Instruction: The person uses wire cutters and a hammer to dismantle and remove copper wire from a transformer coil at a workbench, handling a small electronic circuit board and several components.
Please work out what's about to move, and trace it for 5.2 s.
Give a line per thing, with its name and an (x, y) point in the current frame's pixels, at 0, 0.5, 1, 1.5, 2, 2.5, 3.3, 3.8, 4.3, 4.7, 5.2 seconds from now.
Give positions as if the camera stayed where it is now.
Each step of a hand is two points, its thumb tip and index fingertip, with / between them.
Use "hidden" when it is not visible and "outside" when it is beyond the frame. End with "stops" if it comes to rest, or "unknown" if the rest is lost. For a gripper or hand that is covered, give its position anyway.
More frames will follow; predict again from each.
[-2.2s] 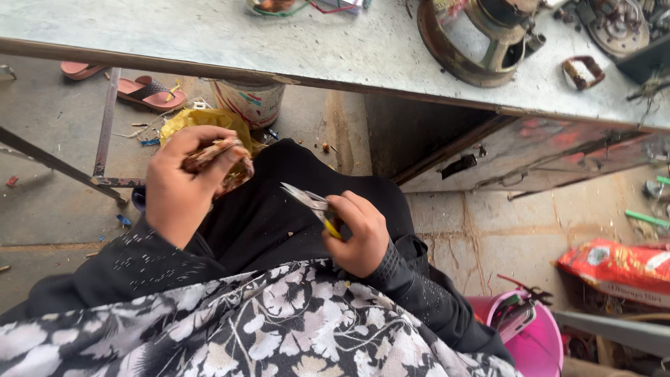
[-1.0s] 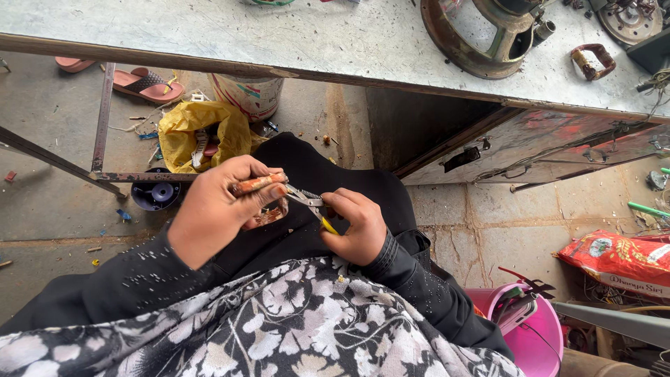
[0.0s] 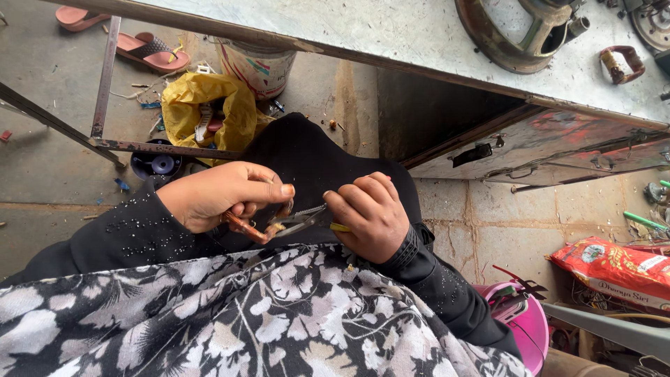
rectangular copper wire coil: (260, 220) (256, 247) (263, 244) (268, 218) (258, 226) (257, 215) (256, 202) (260, 184) (242, 153) (280, 162) (273, 158)
wire cutters with red and yellow handles: (314, 219) (311, 242) (341, 218) (317, 227) (303, 233) (308, 228) (313, 224) (396, 71) (392, 33) stops
left hand: (289, 189)/(280, 206) (294, 227)/(283, 240) (290, 221)/(285, 227) (286, 184)/(291, 195) (291, 198)/(285, 204) (274, 171)/(284, 173) (266, 165)/(278, 154) (268, 157)/(276, 138) (214, 118)/(238, 110) (259, 142)/(281, 111) (270, 139)/(275, 124)
right hand: (337, 219)/(325, 195) (333, 247)/(320, 223) (344, 243)/(333, 220) (336, 233)/(328, 203) (325, 243)/(312, 213) (325, 235)/(319, 206) (316, 237)/(317, 212) (390, 93)/(417, 56) (404, 41)/(421, 5) (299, 164)/(297, 131) (287, 165)/(289, 132)

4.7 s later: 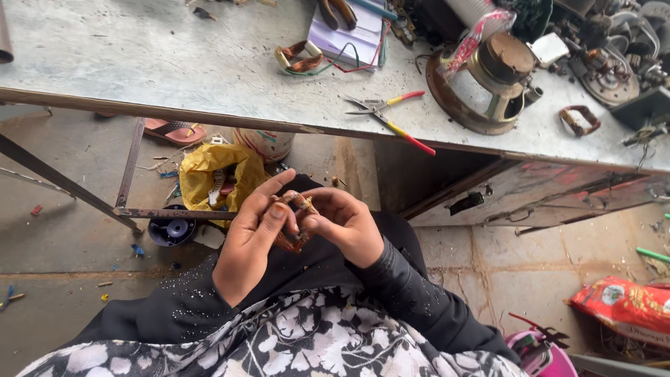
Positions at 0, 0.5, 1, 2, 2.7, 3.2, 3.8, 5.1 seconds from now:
rectangular copper wire coil: (295, 220) (290, 218) (2, 70) (195, 247) (175, 70) (215, 81) (221, 63) (223, 68)
claw hammer with dark metal handle: (3, 37) (3, 37) (3, 37) (125, 70) (260, 106) (230, 43) (233, 24) (276, 54)
left hand: (278, 206)/(292, 180) (288, 204)/(290, 191) (23, 23)/outside (212, 194)/(216, 203) (188, 101)/(166, 80) (189, 106)/(168, 72) (222, 98)/(217, 81) (230, 97)/(223, 81)
right hand: (311, 220)/(306, 193) (301, 221)/(300, 195) (257, 213)/(250, 180) (173, 119)/(145, 107) (290, 175)/(287, 124) (292, 132)/(280, 70) (302, 122)/(293, 61) (317, 117)/(307, 66)

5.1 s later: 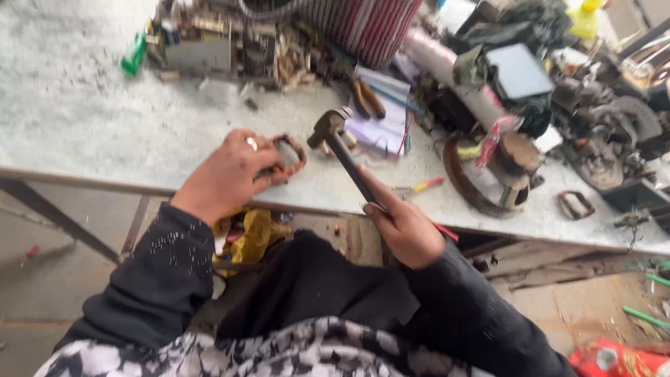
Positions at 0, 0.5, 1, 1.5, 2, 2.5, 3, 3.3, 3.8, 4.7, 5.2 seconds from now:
rectangular copper wire coil: (285, 156) (284, 156) (287, 158) (283, 155) (283, 164) (283, 162) (269, 161) (239, 179) (332, 247) (368, 291) (385, 285)
claw hammer with dark metal handle: (351, 168) (364, 161) (369, 154) (447, 110) (353, 162) (343, 176) (349, 143) (312, 137) (320, 148) stops
left hand: (287, 182)/(282, 165) (285, 179)/(275, 166) (282, 179)/(276, 158) (283, 180)/(271, 137) (279, 183)/(269, 164) (279, 178)/(272, 154) (268, 182)/(256, 159) (206, 158)/(218, 165) (303, 220)/(319, 228) (357, 277)/(361, 274) (381, 313)/(383, 277)
right hand: (368, 208)/(363, 163) (385, 209)/(388, 161) (386, 201)/(387, 152) (390, 202)/(389, 166) (376, 224)/(379, 182) (364, 216)/(364, 170) (360, 195)/(363, 150) (335, 160)/(326, 138) (372, 236)/(371, 214) (402, 284)/(390, 274) (402, 293)/(385, 277)

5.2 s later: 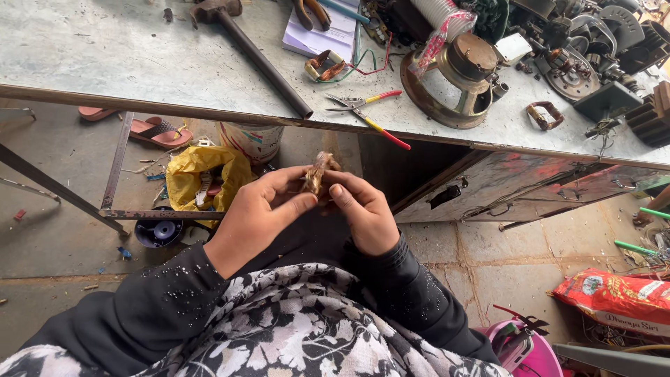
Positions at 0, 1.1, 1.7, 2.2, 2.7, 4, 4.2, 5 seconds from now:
rectangular copper wire coil: (319, 178) (318, 218) (326, 208) (316, 219) (291, 226) (295, 231) (291, 235) (251, 218)
wire cutters with red and yellow handles: (357, 108) (357, 108) (357, 108) (357, 108) (357, 108) (357, 108) (357, 108) (383, 136)
left hand: (311, 200)/(316, 171) (306, 195)/(323, 201) (318, 216)/(322, 205) (320, 234)/(318, 214) (299, 221)/(299, 197) (295, 216)/(299, 207) (295, 205)/(293, 196) (251, 144)/(274, 179)
right hand: (340, 188)/(325, 177) (327, 209)/(325, 188) (336, 226)/(339, 197) (338, 215)/(332, 213) (313, 240)/(305, 226) (298, 239)/(291, 229) (301, 235)/(290, 224) (403, 162)/(397, 119)

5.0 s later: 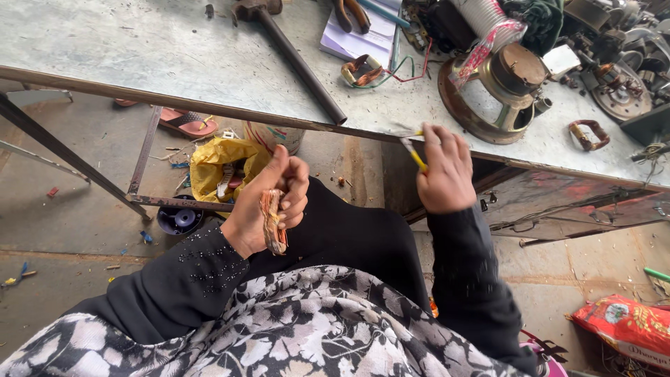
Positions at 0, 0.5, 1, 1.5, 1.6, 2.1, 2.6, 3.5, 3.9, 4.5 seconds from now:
rectangular copper wire coil: (273, 221) (302, 252) (277, 229) (280, 223) (281, 223) (278, 225) (278, 238) (273, 217) (272, 218) (282, 225)
wire cutters with red and yellow handles: (410, 141) (344, 213) (337, 226) (315, 246) (315, 247) (315, 252) (318, 256) (322, 242) stops
left hand: (277, 145)/(298, 182) (328, 202)/(341, 202) (267, 151)/(308, 143) (263, 158)/(287, 151) (264, 159)/(290, 154) (261, 150)/(285, 153) (263, 157)/(274, 197) (257, 150)/(262, 189) (258, 151)/(263, 190) (276, 161)/(278, 196)
right hand: (429, 169)/(427, 125) (346, 253)/(333, 189) (332, 273)/(334, 196) (333, 282)/(319, 212) (332, 280)/(317, 214) (330, 283)/(313, 219) (344, 281)/(316, 235) (336, 271)/(324, 215) (337, 273)/(321, 223) (329, 271)/(314, 221)

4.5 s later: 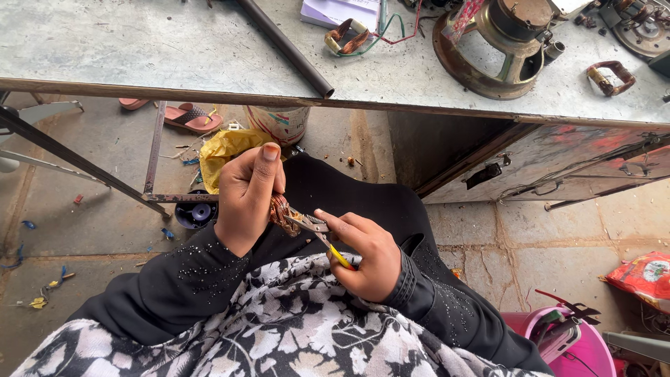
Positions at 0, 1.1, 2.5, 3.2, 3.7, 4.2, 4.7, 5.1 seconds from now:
rectangular copper wire coil: (283, 214) (276, 215) (269, 230) (273, 216) (296, 220) (300, 179) (317, 195) (328, 206)
wire cutters with red and yellow handles: (320, 230) (315, 232) (302, 253) (317, 238) (332, 228) (358, 209) stops
left hand: (269, 150)/(277, 186) (253, 148)/(262, 187) (240, 154)/(263, 197) (240, 148)/(262, 185) (283, 144)/(293, 184) (267, 130)/(287, 144) (322, 170)/(321, 166) (319, 177)/(322, 176)
right hand: (335, 256)/(316, 208) (330, 255)/(310, 211) (316, 270)/(299, 260) (314, 260)/(315, 223) (328, 236)/(336, 225) (346, 227)/(362, 205) (357, 217)/(372, 191) (354, 216)/(361, 206)

